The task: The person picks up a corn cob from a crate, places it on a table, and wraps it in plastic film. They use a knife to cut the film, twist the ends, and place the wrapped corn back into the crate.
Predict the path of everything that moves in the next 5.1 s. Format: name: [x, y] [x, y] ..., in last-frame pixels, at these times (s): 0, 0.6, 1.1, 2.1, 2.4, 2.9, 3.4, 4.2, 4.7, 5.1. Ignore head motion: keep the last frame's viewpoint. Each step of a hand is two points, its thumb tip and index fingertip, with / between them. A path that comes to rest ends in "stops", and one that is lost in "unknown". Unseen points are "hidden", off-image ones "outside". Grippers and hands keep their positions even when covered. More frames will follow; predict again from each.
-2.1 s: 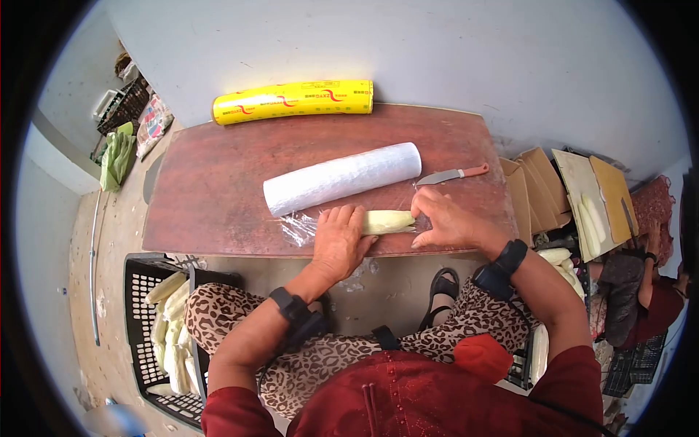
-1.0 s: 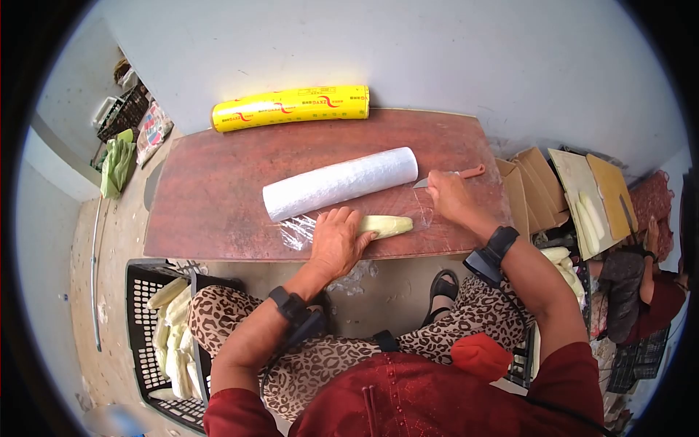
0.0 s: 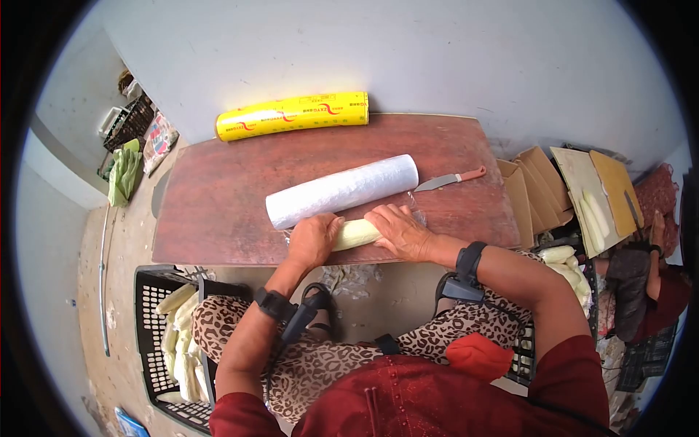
pale husked corn cob: [354, 233] [369, 235] [373, 234] [372, 238] [374, 241] [374, 240] [374, 241] [367, 242] stops
roll of clear plastic film: [343, 190] [343, 190] [343, 192] [355, 176] [355, 171] [353, 177] stops
left hand: [339, 221]/[335, 225] [382, 259]/[375, 215] [377, 251]/[370, 217] [377, 256]/[370, 227] [376, 259]/[371, 230] [379, 258]/[369, 231] [377, 256]/[365, 234] [363, 259]/[355, 233] [350, 262]/[340, 238] [350, 262]/[341, 237]
right hand: [379, 244]/[368, 219] [378, 244]/[374, 225] [375, 203]/[367, 176] [373, 182]/[377, 165] [380, 177]/[381, 161] [383, 192]/[380, 178] [411, 255]/[409, 236] [385, 255]/[378, 233] [418, 254]/[416, 235] [396, 246]/[393, 222]

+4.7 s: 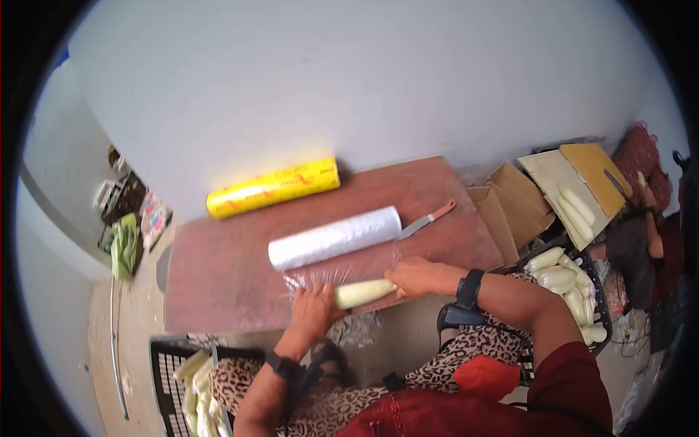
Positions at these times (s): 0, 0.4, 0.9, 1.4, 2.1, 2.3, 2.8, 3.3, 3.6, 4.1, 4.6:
left hand: [343, 314]/[330, 294] [343, 313]/[331, 293] [345, 312]/[332, 293] [343, 314]/[330, 293] [271, 302]/[272, 299] [294, 304]/[297, 293] [298, 304]/[295, 303] [296, 305]/[292, 302] [278, 313]/[277, 309] [350, 309]/[342, 283] [337, 315]/[322, 296]
right hand: [404, 295]/[398, 279] [379, 293]/[372, 272] [366, 309]/[361, 287] [364, 308]/[360, 286] [369, 307]/[358, 286] [369, 308]/[357, 286] [369, 308]/[355, 287] [369, 308]/[353, 286] [371, 308]/[356, 286] [369, 306]/[360, 286] [376, 308]/[374, 286]

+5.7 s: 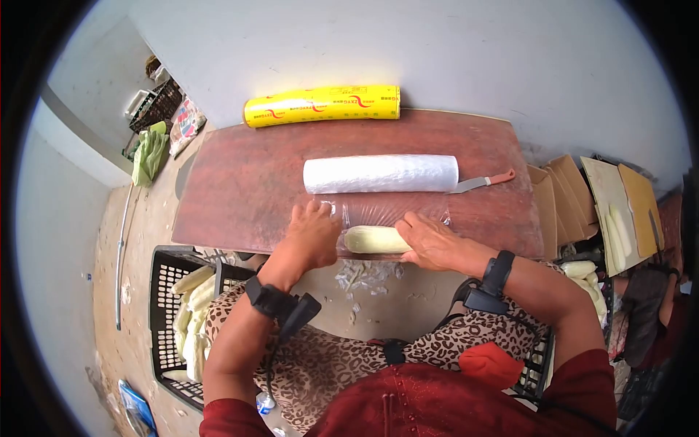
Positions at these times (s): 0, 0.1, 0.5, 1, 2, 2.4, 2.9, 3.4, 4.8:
knife with reddish handle: [484, 181] [484, 181] [484, 181] [484, 181] [484, 181] [484, 181] [484, 181] [483, 182] [368, 201]
left hand: [340, 256]/[339, 222] [359, 256]/[361, 217] [380, 258]/[377, 230] [386, 249]/[384, 229] [398, 255]/[392, 230] [396, 259]/[392, 234] [396, 258]/[395, 233] [387, 259]/[392, 229] [314, 213]/[308, 216]
right hand: [407, 259]/[407, 235] [406, 258]/[407, 235] [407, 256]/[407, 232] [409, 256]/[407, 234] [398, 194]/[387, 152] [403, 184]/[399, 147] [412, 189]/[403, 150] [492, 186]/[486, 177] [387, 204]/[378, 197]

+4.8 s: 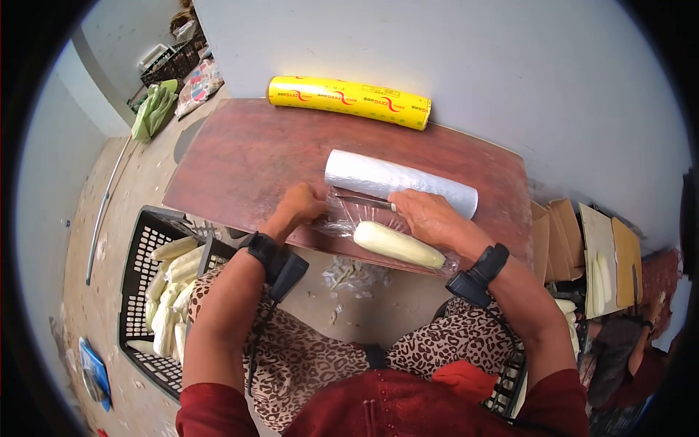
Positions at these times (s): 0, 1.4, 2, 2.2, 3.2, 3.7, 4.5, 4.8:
knife with reddish handle: [384, 204] [371, 211] [430, 223] [477, 237] [492, 222] [507, 235] stops
left hand: [323, 205]/[315, 207] [321, 208]/[318, 215] [323, 208]/[318, 216] [321, 209]/[317, 218] [385, 263]/[394, 233] [392, 259]/[396, 228] [395, 270]/[392, 239] [402, 272]/[402, 241]
right hand: [404, 212]/[395, 202] [386, 216]/[385, 214] [448, 233]/[440, 226] [500, 249]/[488, 240] [476, 254]/[478, 232] [420, 261]/[424, 240] [418, 266]/[418, 247] [419, 267]/[421, 249]

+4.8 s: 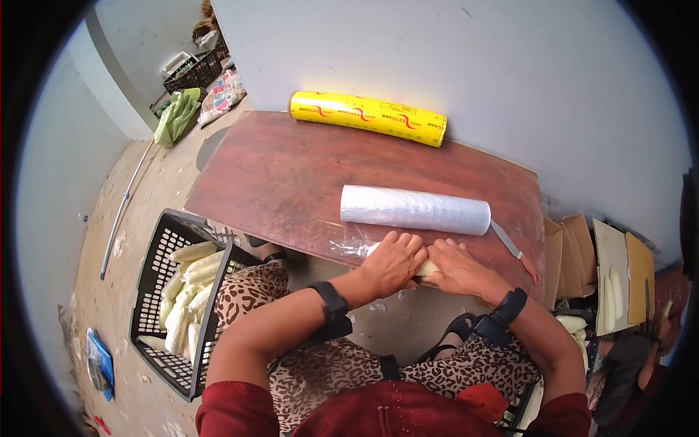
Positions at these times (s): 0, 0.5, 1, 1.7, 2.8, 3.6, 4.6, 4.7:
pale husked corn cob: [415, 264] [420, 261] [417, 260] [421, 248] [295, 129] [371, 176] [447, 239] [451, 244]
roll of clear plastic film: [415, 209] [415, 209] [415, 209] [415, 209] [413, 204] [440, 182] [457, 185] [457, 185]
left hand: [413, 284]/[414, 254] [418, 279]/[417, 250] [414, 282]/[417, 255] [410, 263]/[421, 237] [288, 117]/[310, 112] [374, 157]/[391, 170] [462, 240]/[467, 236] [464, 242]/[471, 244]
right hand: [430, 280]/[432, 262] [426, 281]/[435, 254] [430, 287]/[437, 270] [442, 271]/[440, 256] [438, 224]/[440, 184] [450, 187]/[457, 163] [501, 161]/[470, 162] [496, 162]/[469, 164]

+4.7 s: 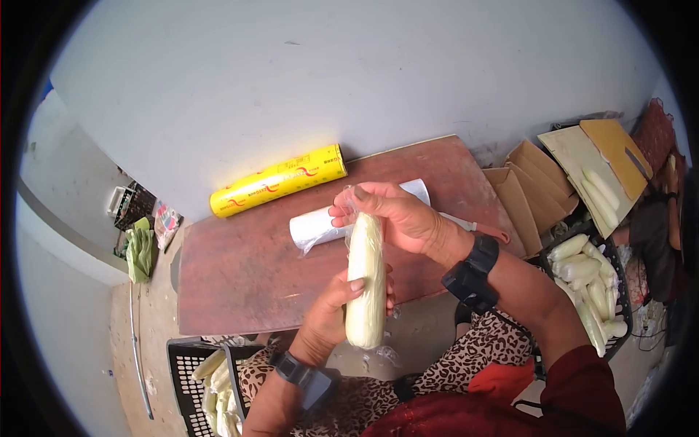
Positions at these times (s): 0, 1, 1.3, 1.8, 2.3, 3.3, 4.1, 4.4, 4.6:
pale husked corn cob: [366, 280] [353, 283] [361, 288] [366, 277] [370, 258] [363, 258] [358, 275] [350, 263] [346, 262]
left hand: [360, 283]/[387, 268] [341, 280]/[374, 269] [347, 282]/[382, 271] [345, 270]/[376, 259] [376, 272]/[378, 265] [382, 273]/[370, 255] [357, 278]/[373, 265] [367, 274]/[343, 263] [366, 278]/[332, 266]
right hand: [356, 189]/[339, 204] [375, 161]/[358, 187] [356, 194]/[336, 218] [363, 177]/[349, 203] [372, 164]/[358, 187] [363, 172]/[351, 199] [394, 136]/[382, 155] [360, 179]/[368, 197] [350, 190]/[369, 215]

